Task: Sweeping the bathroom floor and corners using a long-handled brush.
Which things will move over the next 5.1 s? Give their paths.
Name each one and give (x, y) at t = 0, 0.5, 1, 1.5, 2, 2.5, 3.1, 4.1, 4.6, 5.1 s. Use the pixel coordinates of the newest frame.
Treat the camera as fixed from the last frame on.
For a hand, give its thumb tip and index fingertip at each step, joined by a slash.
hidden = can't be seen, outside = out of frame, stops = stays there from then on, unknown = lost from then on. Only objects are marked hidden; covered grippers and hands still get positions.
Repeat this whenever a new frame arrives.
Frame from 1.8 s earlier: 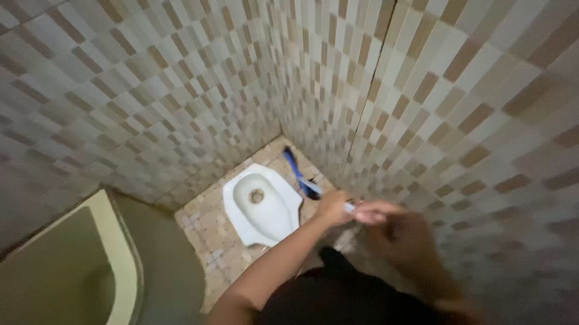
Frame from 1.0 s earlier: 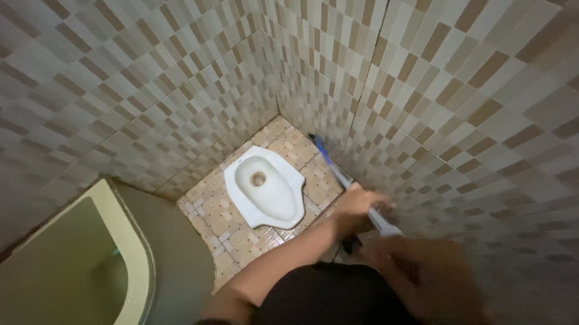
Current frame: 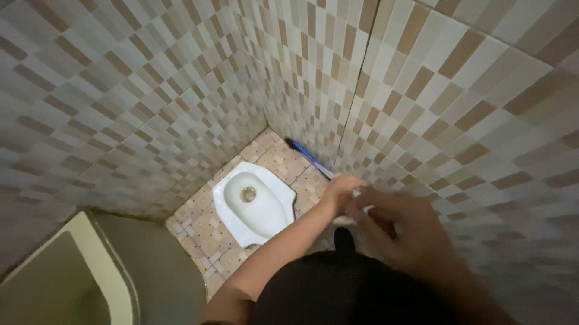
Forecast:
long-handled broom with blue head and black bristles: (326, 172) (304, 183) (295, 180) (302, 190) (315, 199) (313, 193) (315, 195) (328, 185) (340, 180) (302, 163)
left hand: (359, 193)/(366, 188) (345, 203)/(344, 197) (339, 209)/(345, 206) (351, 221)/(352, 220) (365, 225)/(362, 224) (358, 215)/(352, 219) (360, 218)/(358, 219) (378, 217)/(378, 205) (378, 215)/(388, 197) (348, 182)/(340, 175)
right hand: (352, 215)/(357, 214) (361, 208)/(356, 205) (351, 218)/(347, 219) (353, 226)/(351, 226) (405, 231)/(396, 235) (358, 229)/(354, 225) (381, 227)/(370, 228) (389, 234)/(380, 233) (388, 222)/(387, 219) (353, 172)/(348, 171)

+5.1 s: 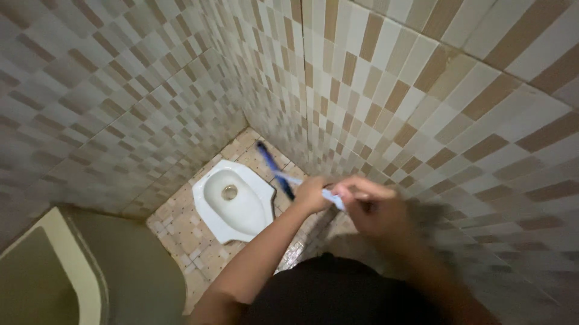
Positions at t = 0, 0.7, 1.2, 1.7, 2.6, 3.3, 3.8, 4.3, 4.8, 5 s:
long-handled broom with blue head and black bristles: (293, 180) (295, 182) (258, 188) (252, 190) (272, 192) (299, 179) (294, 179) (276, 183) (267, 180) (285, 156)
left hand: (343, 194)/(336, 187) (348, 191)/(340, 193) (296, 200)/(295, 195) (300, 205)/(301, 199) (319, 217)/(324, 207) (331, 221)/(334, 208) (330, 212)/(335, 206) (315, 215)/(325, 211) (304, 210)/(314, 206) (307, 191)/(324, 182)
right hand: (342, 195)/(336, 193) (363, 201)/(354, 206) (310, 196)/(306, 197) (324, 207)/(322, 207) (315, 226)/(313, 227) (295, 206)/(299, 205) (309, 208)/(312, 213) (312, 202)/(314, 196) (272, 190)/(270, 188) (264, 191)/(262, 190)

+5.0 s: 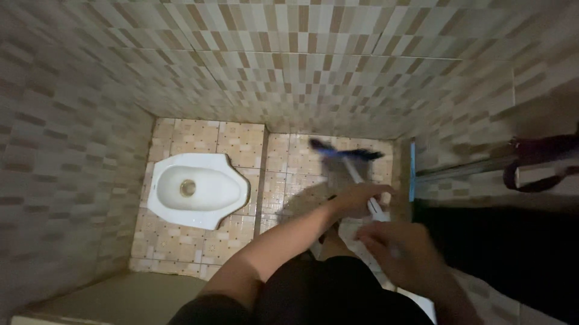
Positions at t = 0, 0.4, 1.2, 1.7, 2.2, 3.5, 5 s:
long-handled broom with blue head and black bristles: (356, 177) (324, 190) (341, 191) (341, 177) (338, 175) (364, 193) (276, 254)
left hand: (373, 209)/(395, 198) (379, 214)/(383, 203) (396, 226)/(406, 218) (385, 207)/(393, 199) (375, 202)/(378, 196) (415, 222)/(421, 216) (335, 234)/(333, 224)
right hand: (365, 242)/(358, 239) (384, 208)/(385, 215) (481, 218)/(470, 214) (433, 196)/(430, 190) (410, 198)/(406, 184) (483, 224)/(482, 222) (341, 211)/(337, 207)

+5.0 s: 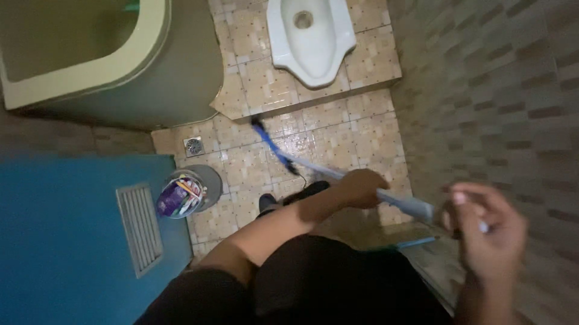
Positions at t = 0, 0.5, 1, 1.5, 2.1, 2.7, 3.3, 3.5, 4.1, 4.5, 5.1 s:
long-handled broom with blue head and black bristles: (327, 172) (303, 180) (277, 203) (285, 199) (313, 183) (318, 187) (262, 186) (270, 191) (287, 173) (329, 183) (313, 203)
left hand: (376, 206)/(380, 198) (358, 200)/(357, 201) (338, 216)/(341, 213) (343, 211)/(346, 210) (381, 229)/(384, 225) (370, 224)/(366, 222) (322, 206)/(320, 205) (346, 216)/(343, 215) (348, 208)/(348, 205) (384, 212)/(393, 209) (362, 237)/(368, 233)
right hand: (454, 202)/(451, 195) (401, 203)/(394, 194) (350, 206)/(343, 201) (370, 198)/(366, 187) (414, 201)/(409, 196) (410, 214)/(409, 210) (331, 180)/(332, 176) (395, 184)/(392, 180) (370, 198)/(374, 198) (371, 213)/(375, 209) (378, 266)/(380, 258)

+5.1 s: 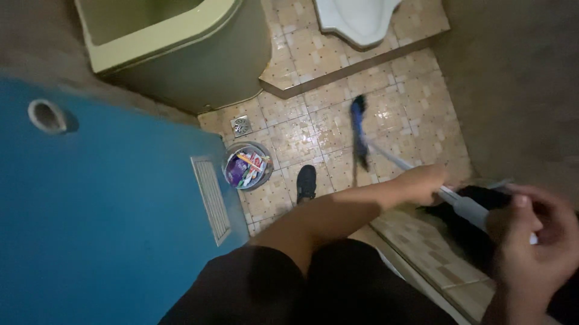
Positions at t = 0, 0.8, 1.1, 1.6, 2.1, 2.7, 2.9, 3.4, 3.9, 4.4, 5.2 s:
long-handled broom with blue head and black bristles: (398, 162) (381, 255) (405, 264) outside outside outside outside outside outside outside outside
left hand: (442, 197)/(449, 192) (414, 225)/(413, 219) (429, 233)/(435, 237) outside outside outside outside outside outside outside outside
right hand: (514, 201)/(511, 194) (454, 287)/(438, 277) outside outside outside outside outside outside outside outside outside

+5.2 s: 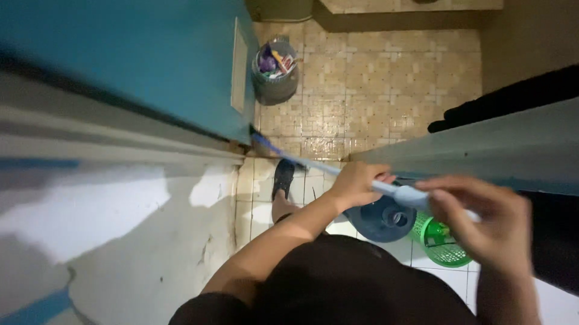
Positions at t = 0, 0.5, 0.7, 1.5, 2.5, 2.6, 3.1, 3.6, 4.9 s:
long-handled broom with blue head and black bristles: (326, 169) (340, 175) (366, 163) (339, 161) (324, 220) (334, 210) (310, 243) (299, 278) (310, 307)
left hand: (392, 184)/(380, 182) (400, 195)/(391, 189) (438, 189)/(427, 185) (402, 177)/(391, 176) (391, 230)/(388, 224) (404, 227)/(400, 219) (386, 244)/(383, 240) (355, 270)/(353, 263) (385, 304)/(379, 298)
right hand: (432, 196)/(423, 191) (427, 197)/(422, 189) (490, 212)/(483, 202) (421, 200)/(415, 194) (428, 226)/(420, 215) (453, 224)/(446, 217) (436, 257)/(430, 248) (377, 306)/(372, 295) outside

